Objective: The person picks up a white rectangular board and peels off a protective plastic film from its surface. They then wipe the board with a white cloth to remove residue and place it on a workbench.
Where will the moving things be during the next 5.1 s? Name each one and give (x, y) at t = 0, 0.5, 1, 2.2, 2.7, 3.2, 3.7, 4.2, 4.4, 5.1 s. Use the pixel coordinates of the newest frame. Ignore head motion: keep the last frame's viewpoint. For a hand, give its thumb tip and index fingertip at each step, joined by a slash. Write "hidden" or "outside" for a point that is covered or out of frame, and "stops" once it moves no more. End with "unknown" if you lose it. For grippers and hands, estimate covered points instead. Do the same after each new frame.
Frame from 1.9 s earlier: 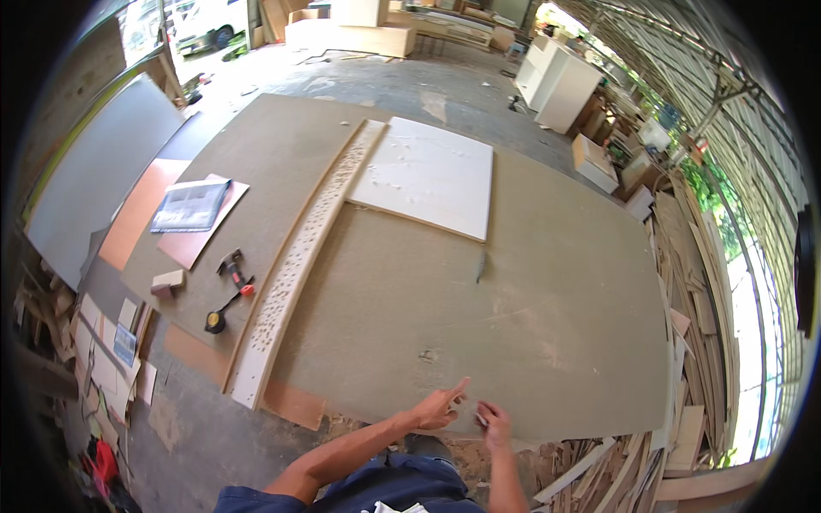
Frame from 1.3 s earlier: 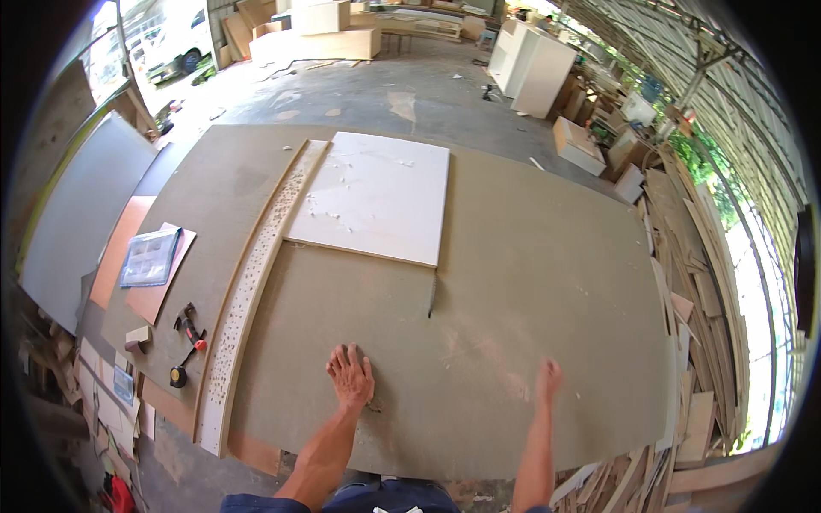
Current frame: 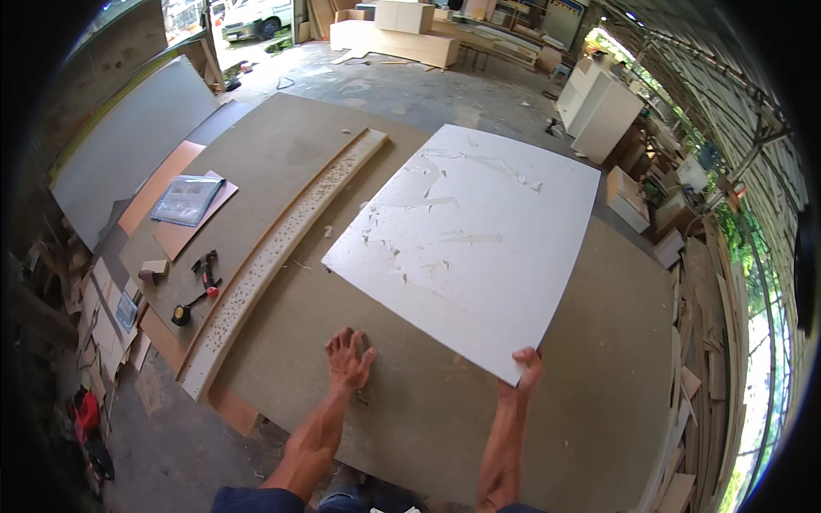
white rectangular board: (472, 244) (540, 409) (588, 487) outside outside hidden hidden hidden outside outside
left hand: (371, 351)/(358, 332) (406, 433)/(405, 413) outside outside outside outside (460, 512)/(451, 508) outside outside outside
right hand: (518, 356)/(522, 330) (506, 508)/(516, 487) outside/(472, 495) outside outside outside unknown

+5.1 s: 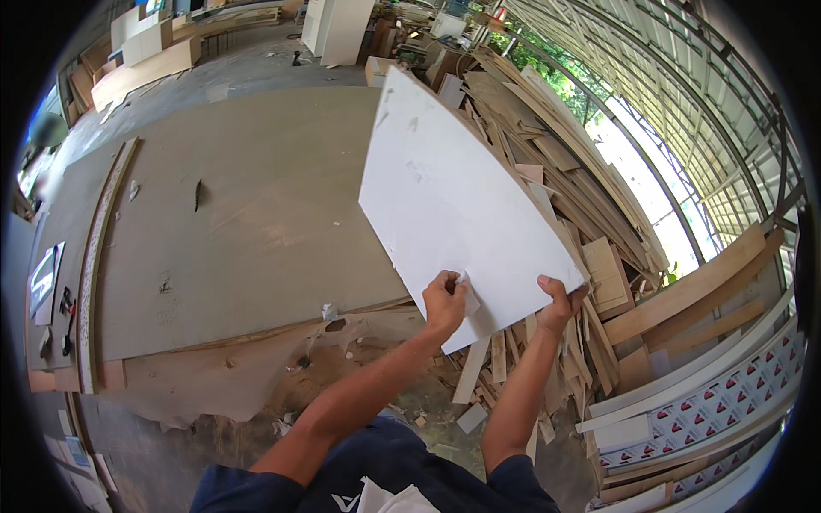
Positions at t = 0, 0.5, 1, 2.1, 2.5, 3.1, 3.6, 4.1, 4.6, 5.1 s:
white rectangular board: (455, 218) (487, 209) (495, 206) (486, 205) (477, 205) stops
large translucent white protective film: (464, 290) (465, 258) (492, 217) (487, 190) (478, 197) (478, 196) (414, 278) (381, 254) (454, 173) (444, 167)
left hand: (465, 282)/(458, 278) (402, 254)/(404, 254) (460, 213)/(446, 196) (458, 205)/(455, 192) (450, 219)/(455, 205) (444, 225)/(460, 218) (376, 317)/(375, 303) (342, 247)/(341, 243) (427, 213)/(459, 195) (432, 202)/(443, 187)
right hand: (545, 281)/(560, 262) (565, 261)/(571, 251) (560, 263)/(565, 250) (559, 274)/(570, 254) (556, 281)/(570, 260) (563, 275)/(573, 257) stops

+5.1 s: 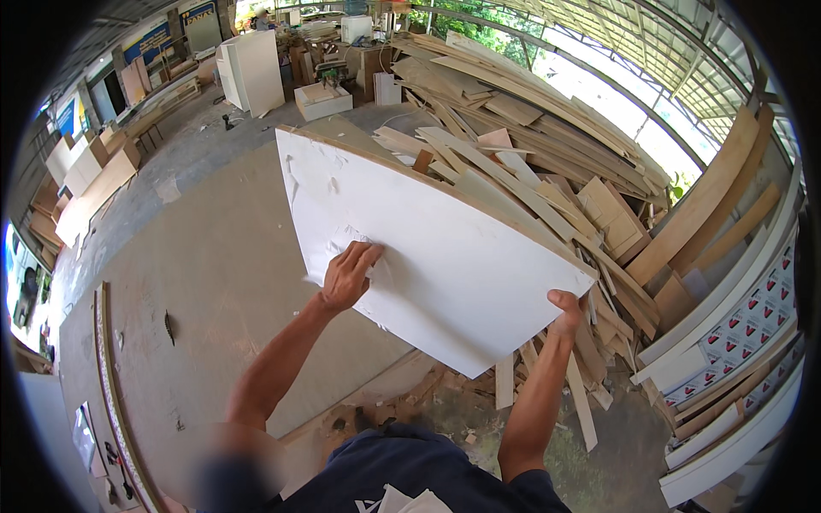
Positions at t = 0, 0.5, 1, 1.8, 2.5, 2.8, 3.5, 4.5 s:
white rectangular board: (423, 251) (426, 244) (425, 244) (421, 242) (424, 248) (422, 249) (419, 253) (405, 252)
large translucent white protective film: (336, 260) (378, 283) (278, 279) (296, 308) (308, 231) (289, 209) (268, 196) (279, 230)
left hand: (372, 263)/(374, 244) (364, 251)/(362, 259) (242, 317)/(246, 313) (308, 264)/(300, 259) (298, 180)/(295, 176) (278, 180)/(278, 167) (309, 165)/(323, 141) (265, 156)/(272, 160)
right hand: (554, 292)/(565, 260) (558, 288)/(569, 259) (564, 280)/(567, 255) (564, 291)/(568, 263) (560, 302)/(571, 270) (559, 301)/(571, 269) (553, 308)/(566, 278) (567, 300)/(580, 276)

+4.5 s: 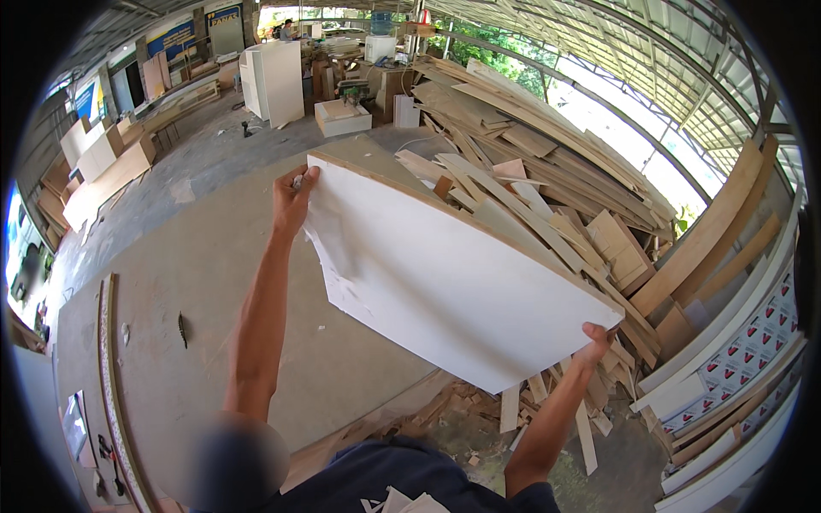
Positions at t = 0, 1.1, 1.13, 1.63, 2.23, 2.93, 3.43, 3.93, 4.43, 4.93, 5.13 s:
white rectangular board: (452, 276) (337, 311) (334, 312) (336, 312) (336, 312) (344, 311) (340, 311) (329, 321) (325, 321) stops
large translucent white protective film: (323, 244) (218, 373) (217, 375) (218, 373) (216, 376) (209, 388) (201, 382) (199, 385) stops
left hand: (318, 168)/(321, 173) (187, 307)/(173, 324) (187, 307)/(174, 326) (184, 314)/(174, 334) (178, 318)/(173, 342) (149, 303)/(161, 311) (160, 291)/(172, 308) (161, 289)/(160, 317) (164, 287)/(168, 312) (164, 282)/(170, 308) (160, 287)/(170, 310)
right hand: (589, 326)/(600, 305) (500, 218)/(504, 199) (500, 218)/(505, 199) (505, 220)/(509, 201) (500, 219)/(507, 204) (455, 215)/(498, 192) (237, 380)/(221, 352) (295, 317)/(337, 284) (205, 349)/(197, 314) (205, 356)/(200, 318) (296, 306)/(334, 271)

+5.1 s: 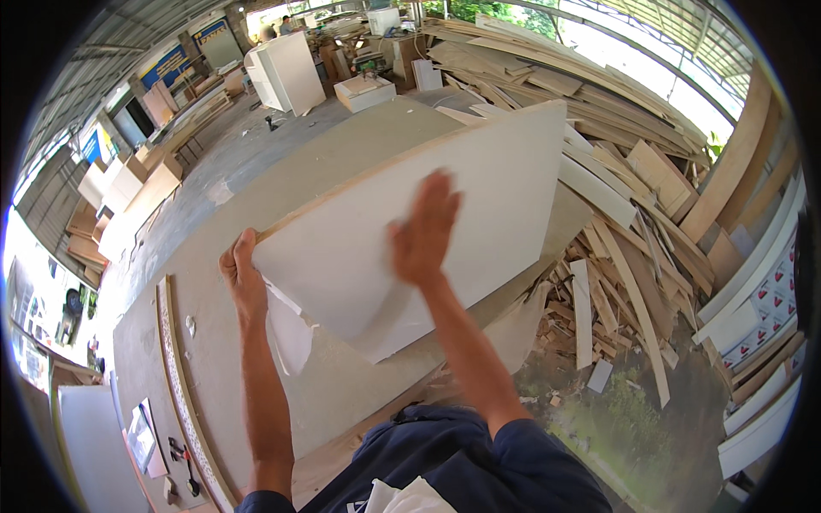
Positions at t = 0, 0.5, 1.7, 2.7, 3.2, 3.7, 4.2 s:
white rectangular board: (423, 231) (421, 225) (420, 231) (416, 235) (418, 235) (425, 233) (435, 245)
large translucent white protective film: (290, 333) (310, 328) (314, 324) (309, 302) (310, 305) (312, 311) (319, 354)
small piece of white protective film: hidden hidden hidden (407, 332) (363, 389) (508, 372) (533, 340)
left hand: (243, 231)/(255, 256) (234, 239)/(256, 244) (239, 237)/(254, 238) (245, 210)/(253, 243) (245, 209)/(255, 243) (250, 218)/(263, 250) (298, 282)/(305, 285)
right hand: (398, 222)/(433, 181) (453, 207)/(485, 171) (545, 120)/(574, 112) (412, 345)/(414, 342) (380, 414)/(382, 411) (500, 353)/(505, 348) (532, 336)/(526, 328)

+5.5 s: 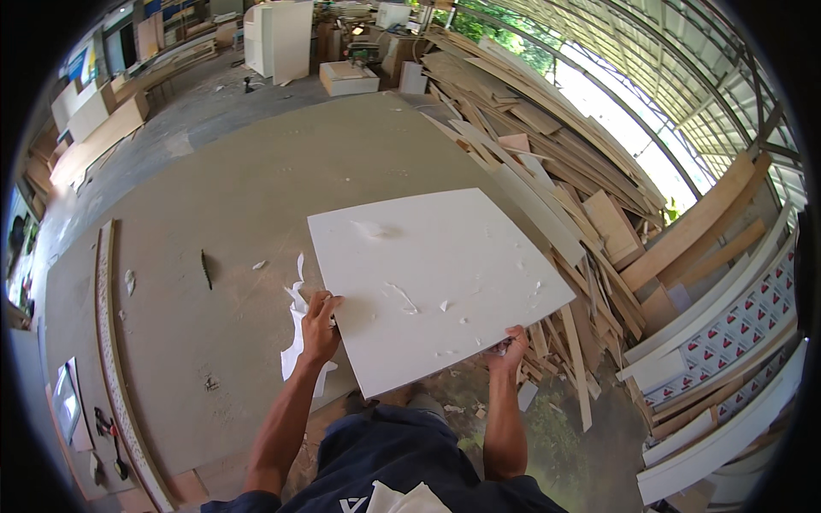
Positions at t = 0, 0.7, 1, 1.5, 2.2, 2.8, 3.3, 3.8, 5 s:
white rectangular board: (434, 285) (416, 286) stops
large translucent white protective film: (299, 333) (306, 346) (458, 323) (477, 270) (445, 291) (457, 290) (515, 270) (548, 264) hidden
small piece of white protective film: (502, 348) (479, 365) hidden hidden hidden hidden hidden hidden hidden
left hand: (343, 317)/(341, 301) (193, 332)/(226, 332) (372, 288)/(392, 284) (514, 301)/(478, 279) (438, 293)/(437, 281) (434, 277)/(435, 268) (506, 256)/(506, 253) (534, 246)/(526, 236) (362, 383)/(344, 377)
right hand: (510, 327)/(513, 336) (475, 339)/(469, 344) (484, 335)/(480, 287) (478, 276)/(473, 275) (451, 276)/(449, 265) (471, 275)/(458, 288) (525, 264)/(525, 250) (544, 252)/(531, 259) (468, 332)/(454, 312)

